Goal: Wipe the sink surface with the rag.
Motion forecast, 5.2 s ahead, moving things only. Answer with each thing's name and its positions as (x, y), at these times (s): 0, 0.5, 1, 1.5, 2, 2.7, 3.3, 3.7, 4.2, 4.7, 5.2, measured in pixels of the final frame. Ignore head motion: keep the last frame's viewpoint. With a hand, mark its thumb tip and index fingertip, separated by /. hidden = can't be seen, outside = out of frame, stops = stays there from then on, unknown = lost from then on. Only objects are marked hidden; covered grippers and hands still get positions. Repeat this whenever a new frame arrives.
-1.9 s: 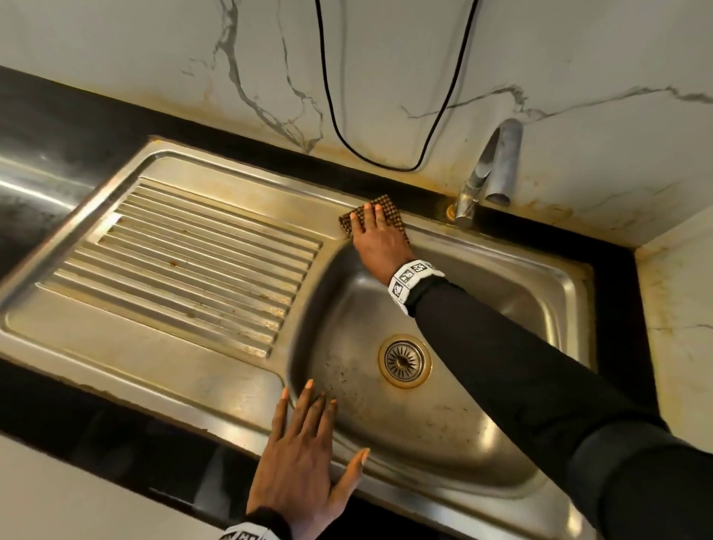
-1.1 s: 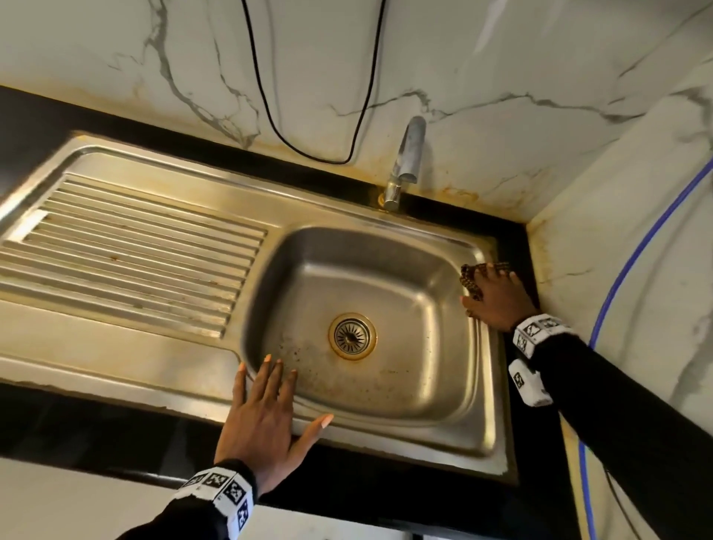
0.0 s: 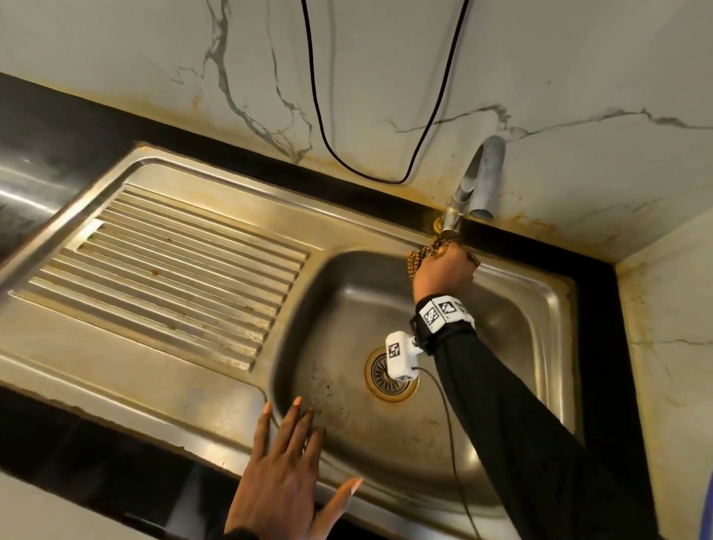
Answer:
brown checkered rag: (435, 255) (404, 233) (391, 221) (524, 278) outside (288, 504) (315, 253) (243, 423) outside outside outside
left hand: (354, 481)/(313, 452) (355, 484)/(315, 468) (326, 445)/(304, 462) (352, 478)/(314, 442) (357, 482)/(319, 420) (193, 417)/(187, 369) (145, 395)/(130, 346) (136, 392)/(126, 348) (239, 464)/(236, 394) (318, 472)/(297, 407) (325, 474)/(303, 404)
right hand: (442, 256)/(442, 246) (385, 232)/(393, 203) (349, 213)/(349, 196) (511, 308)/(486, 265) outside/(531, 518) (240, 514)/(277, 447) (291, 240)/(312, 214) (224, 424)/(246, 370) outside outside/(478, 532) outside/(514, 518)

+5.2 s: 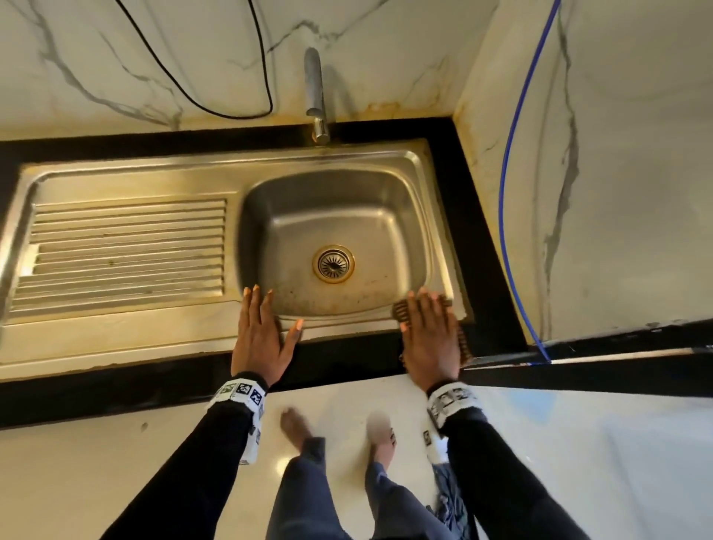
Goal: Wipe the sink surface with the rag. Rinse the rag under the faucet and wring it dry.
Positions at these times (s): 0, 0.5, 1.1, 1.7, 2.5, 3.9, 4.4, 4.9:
brown checkered rag: (426, 321) (298, 267) (317, 189) (325, 189) (312, 176) (309, 151) (327, 152) (330, 156)
left hand: (298, 321)/(268, 294) (268, 269)/(267, 263) (300, 189)/(300, 188) (306, 191)/(304, 194) (315, 119)/(316, 120) (303, 129)/(287, 154) (309, 150)/(308, 149) (318, 150)/(316, 139)
right hand: (406, 337)/(415, 293) (310, 249)/(289, 247) (331, 193)/(342, 176) (341, 179)/(345, 176) (319, 167)/(320, 160) (325, 145)/(314, 131) (358, 148)/(339, 130) (368, 158)/(359, 141)

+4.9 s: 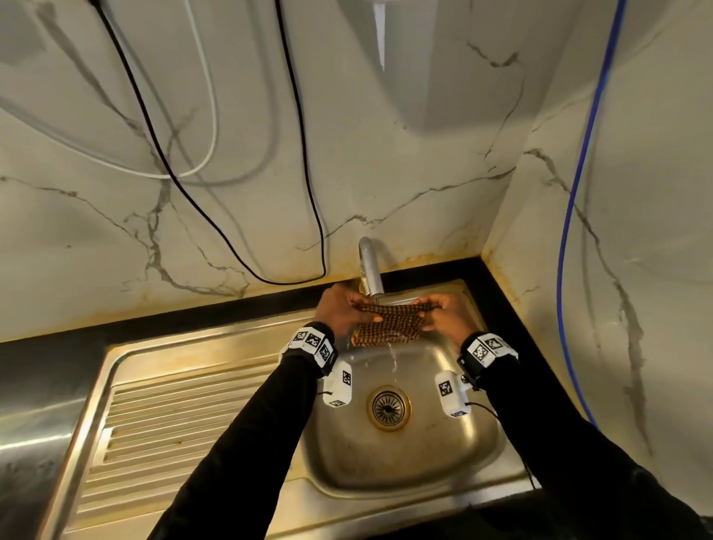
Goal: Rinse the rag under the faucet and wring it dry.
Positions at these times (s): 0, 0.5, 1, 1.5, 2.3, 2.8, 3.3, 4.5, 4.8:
brown checkered rag: (390, 323) (348, 326) (397, 323) (362, 320) (398, 326) (371, 325) (348, 324) (406, 317) (403, 319)
left hand: (379, 321)/(377, 312) (331, 332)/(329, 320) (385, 319)/(379, 318) (344, 312)/(341, 310) (381, 318)/(375, 319) (353, 316)/(349, 316) (323, 323)/(324, 316) (378, 318)/(377, 310) (377, 323)/(380, 310)
right hand: (423, 318)/(414, 307) (368, 312)/(372, 302) (426, 311)/(425, 300) (392, 304)/(389, 298) (430, 315)/(427, 305) (402, 313)/(398, 307) (374, 314)/(373, 303) (432, 307)/(427, 296) (427, 309)/(421, 299)

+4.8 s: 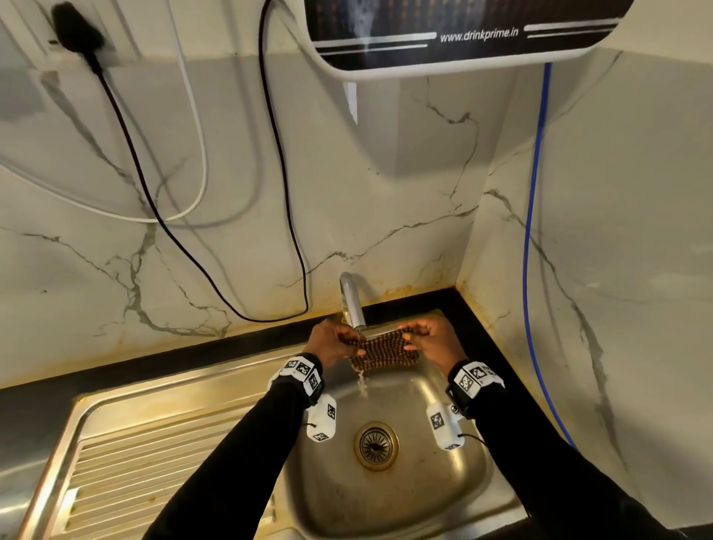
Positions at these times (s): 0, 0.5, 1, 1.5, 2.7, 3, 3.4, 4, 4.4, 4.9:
brown checkered rag: (384, 350) (352, 355) (333, 356) (385, 348) (384, 348) (385, 348) (356, 353) (328, 356) (349, 351) (349, 351)
left hand: (360, 356)/(362, 343) (329, 348)/(327, 343) (305, 349)/(308, 347) (353, 342)/(349, 349) (362, 349)/(360, 342) (364, 344)/(357, 342) (331, 353)/(330, 346) (299, 356)/(301, 351) (319, 345)/(320, 340) (322, 333)/(323, 333)
right hand: (407, 339)/(401, 330) (374, 351)/(372, 338) (358, 345)/(357, 336) (408, 338)/(406, 332) (412, 338)/(408, 328) (412, 337)/(410, 325) (383, 343)/(381, 333) (356, 342)/(349, 335) (374, 332)/(368, 330) (376, 330)/(369, 316)

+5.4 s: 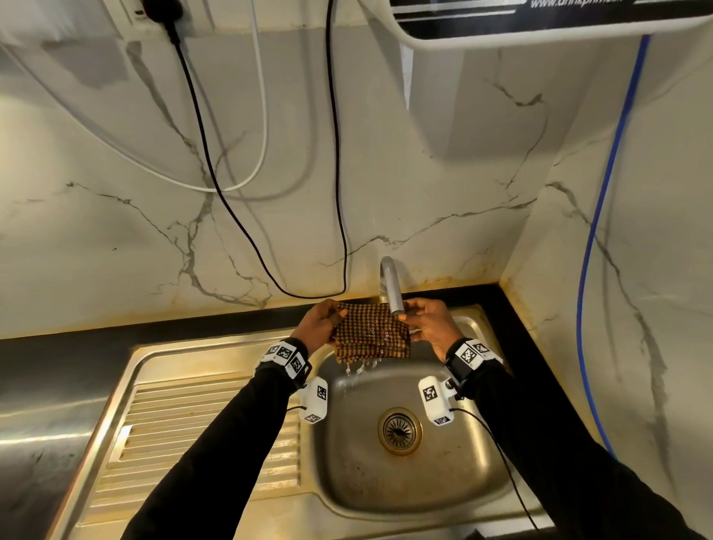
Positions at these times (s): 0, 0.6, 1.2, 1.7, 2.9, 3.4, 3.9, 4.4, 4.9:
brown checkered rag: (370, 332) (418, 328) (400, 333) (361, 333) (403, 337) (362, 340) (376, 336) (430, 336) (393, 347)
left hand: (342, 311)/(346, 313) (391, 320)/(391, 310) (380, 335)/(381, 326) (342, 341)/(342, 327) (380, 339)/(385, 326) (335, 347)/(342, 336) (346, 340)/(351, 329) (403, 331)/(400, 332) (370, 314)/(369, 309)
right hand: (398, 319)/(398, 310) (447, 313)/(443, 305) (431, 331)/(431, 323) (392, 341)/(395, 330) (433, 346)/(441, 335) (387, 337)/(392, 321) (400, 333)/(405, 319) (461, 328)/(465, 319) (407, 335)/(394, 329)

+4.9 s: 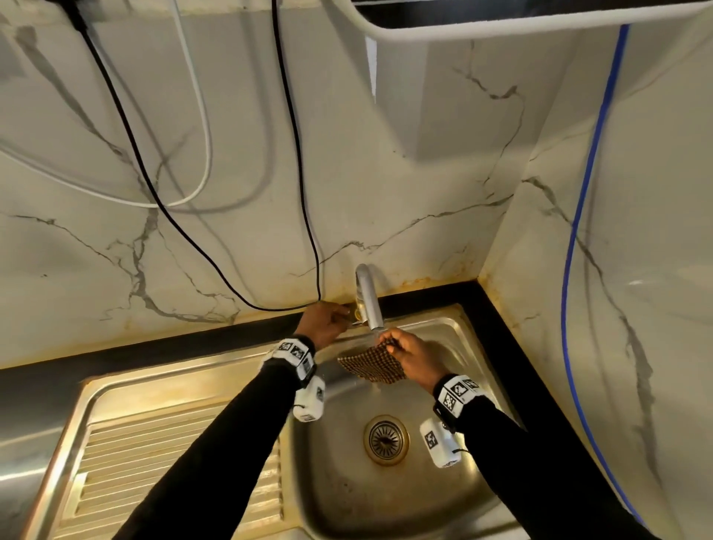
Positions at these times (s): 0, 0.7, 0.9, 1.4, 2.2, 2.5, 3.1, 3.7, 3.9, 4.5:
brown checkered rag: (374, 363) (366, 366) (384, 363) (388, 381) (387, 403) (379, 398) (395, 398) (393, 410) (391, 404) (387, 425)
left hand: (347, 328)/(347, 321) (363, 307)/(367, 319) (369, 341)/(372, 350) (389, 379)/(385, 371) (377, 397)/(376, 389) (376, 401)/(366, 405) (368, 429)/(381, 375) (389, 410)/(381, 403) (386, 418)/(378, 413) (396, 461)/(377, 444)
right hand: (389, 349)/(374, 345) (386, 351)/(372, 346) (405, 348)/(394, 339) (388, 427)/(393, 380) (379, 434)/(386, 430) (383, 408)/(382, 394) (385, 406)/(383, 407) (385, 443)/(390, 442) (389, 426)/(389, 421) (390, 445)/(382, 412)

